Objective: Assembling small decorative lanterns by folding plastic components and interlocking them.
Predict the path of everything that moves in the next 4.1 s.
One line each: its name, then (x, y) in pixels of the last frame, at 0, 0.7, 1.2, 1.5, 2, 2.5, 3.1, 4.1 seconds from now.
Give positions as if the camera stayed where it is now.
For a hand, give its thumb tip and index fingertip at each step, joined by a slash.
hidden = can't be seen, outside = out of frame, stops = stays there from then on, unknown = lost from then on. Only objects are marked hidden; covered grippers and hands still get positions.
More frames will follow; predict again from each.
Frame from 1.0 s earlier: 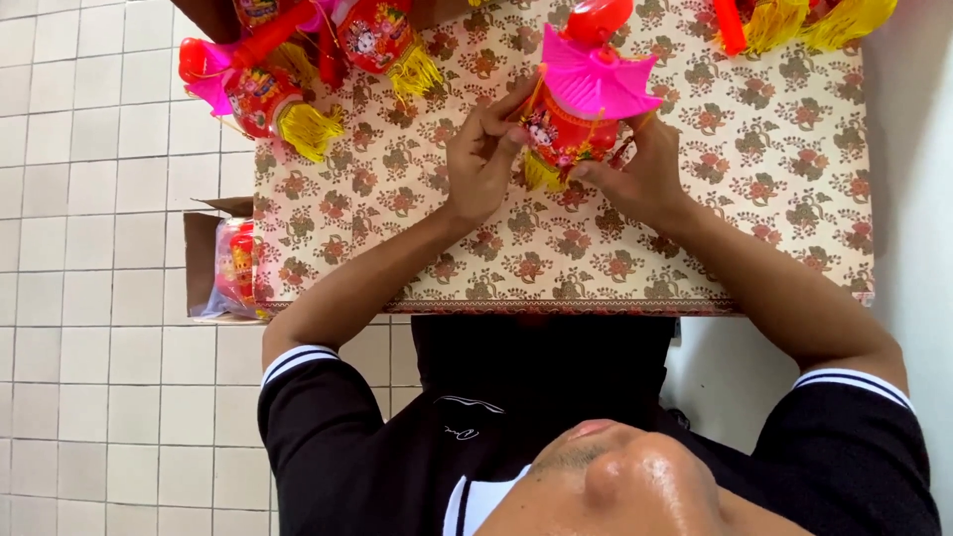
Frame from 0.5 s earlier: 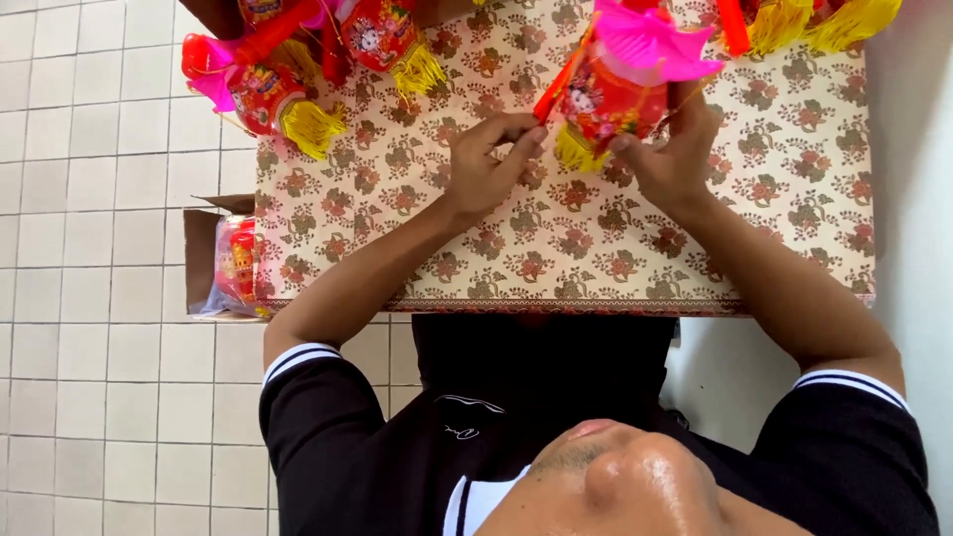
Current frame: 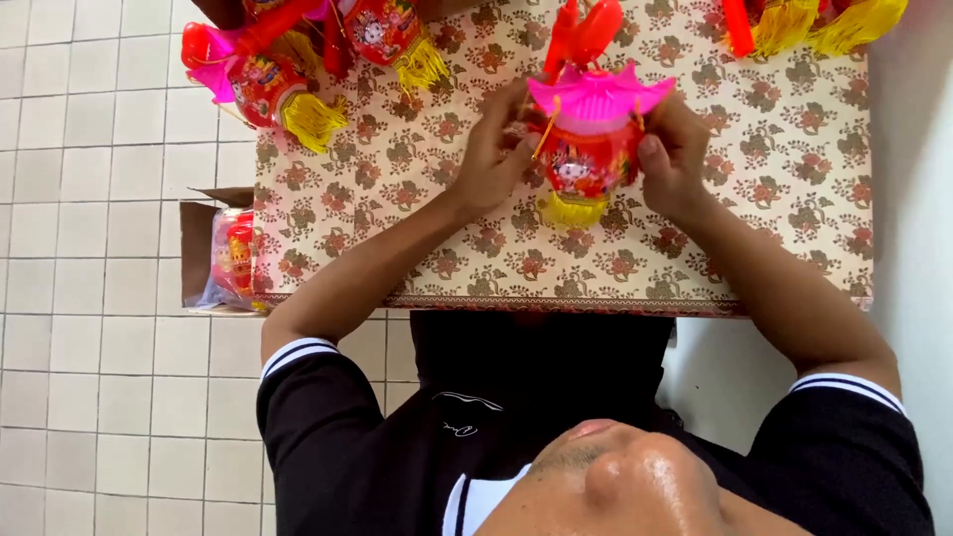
red lantern with pink roof and yellow tassel: (590, 140) (562, 95) (552, 106) (563, 126) (552, 116) (543, 102) (539, 94) (524, 126)
left hand: (537, 128)/(537, 80) (545, 146)/(531, 69) (515, 136)/(535, 80) (518, 159)/(546, 93) (507, 147)/(542, 98) (494, 124)/(518, 87) (485, 124)/(511, 69) (466, 79)/(535, 91)
right hand: (647, 136)/(630, 136) (611, 115)/(618, 112) (614, 130)/(612, 141) (620, 117)/(604, 110) (616, 116)/(606, 142) (611, 122)/(597, 146) (585, 137)/(579, 149) (639, 108)/(628, 63)

